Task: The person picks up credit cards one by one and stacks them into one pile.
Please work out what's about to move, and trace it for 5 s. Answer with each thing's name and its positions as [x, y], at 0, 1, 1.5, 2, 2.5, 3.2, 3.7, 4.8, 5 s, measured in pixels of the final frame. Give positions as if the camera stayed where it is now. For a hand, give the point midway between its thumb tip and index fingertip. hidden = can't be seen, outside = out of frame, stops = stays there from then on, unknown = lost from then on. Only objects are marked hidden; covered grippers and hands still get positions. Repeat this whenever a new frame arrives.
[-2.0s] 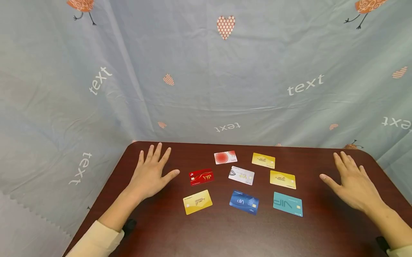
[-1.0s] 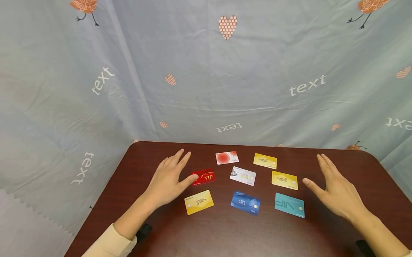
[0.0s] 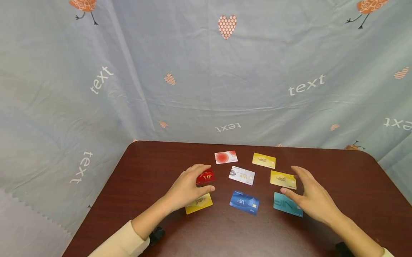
left hand: [204, 177] [216, 187] [222, 193] [225, 197] stops
right hand: [276, 177] [259, 193] [250, 202] [246, 205] [246, 206] [247, 203] [246, 199] stops

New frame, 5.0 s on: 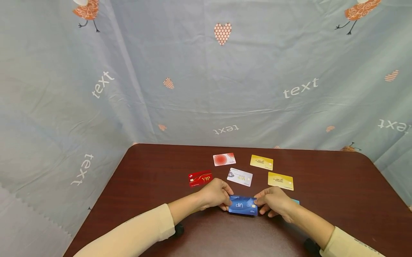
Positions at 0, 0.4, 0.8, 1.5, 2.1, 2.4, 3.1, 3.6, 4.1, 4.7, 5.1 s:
dark blue VIP card: [243, 206] [243, 210] [242, 218] [240, 229] [240, 236] stops
left hand: [225, 200] [224, 204] [222, 212] [219, 224] [219, 232] [220, 234] [220, 231] [219, 233] [221, 233] [216, 209] [213, 188]
right hand: [245, 200] [243, 204] [242, 211] [241, 221] [242, 229] [243, 231] [244, 232] [243, 232] [243, 232] [246, 217] [250, 200]

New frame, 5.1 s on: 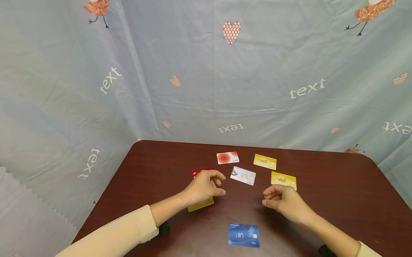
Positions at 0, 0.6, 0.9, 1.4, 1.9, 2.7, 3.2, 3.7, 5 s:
left hand: [217, 186] [215, 170] [217, 166] [220, 163] [223, 165] [226, 171] stops
right hand: [253, 198] [255, 184] [254, 179] [251, 174] [247, 174] [244, 176] [243, 177] [242, 178] [244, 173]

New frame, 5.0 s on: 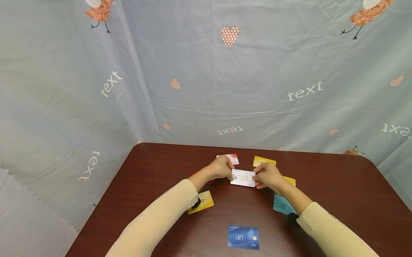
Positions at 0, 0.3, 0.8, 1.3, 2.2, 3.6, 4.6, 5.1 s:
white VIP card: [243, 178] [244, 178] [244, 180] [244, 184] [244, 191] [245, 212] [244, 228] [243, 234]
left hand: [224, 175] [225, 175] [225, 176] [225, 180] [226, 188] [226, 209] [224, 224] [223, 229]
right hand: [243, 175] [244, 175] [244, 177] [244, 179] [244, 187] [244, 206] [243, 223] [243, 229]

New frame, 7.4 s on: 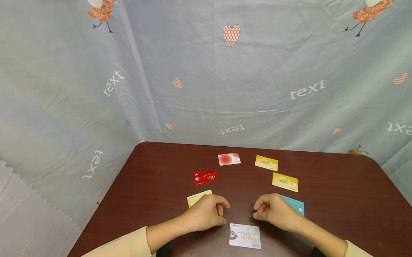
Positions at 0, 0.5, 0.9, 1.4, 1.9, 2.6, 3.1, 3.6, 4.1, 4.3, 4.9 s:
left hand: [218, 215] [202, 200] [193, 193] [183, 192] [180, 194] [182, 200] [183, 205] [184, 205] [183, 205] [183, 204] [182, 197]
right hand: [245, 213] [238, 201] [229, 195] [216, 191] [207, 191] [202, 196] [202, 198] [202, 198] [202, 198] [201, 196] [200, 191]

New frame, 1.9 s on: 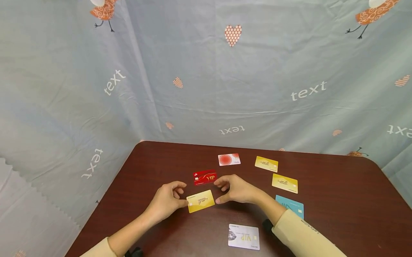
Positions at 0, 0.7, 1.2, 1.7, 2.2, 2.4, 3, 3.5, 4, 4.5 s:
gold VIP card: [200, 201] [200, 201] [200, 201] [200, 201] [199, 200] [199, 200] [198, 199] [201, 200] [205, 200] [212, 201]
left hand: [179, 194] [181, 200] [183, 204] [183, 205] [183, 205] [182, 204] [182, 197] [184, 196] [189, 195] [195, 196]
right hand: [206, 192] [201, 197] [201, 198] [201, 198] [201, 198] [201, 196] [200, 192] [202, 193] [206, 194] [212, 196]

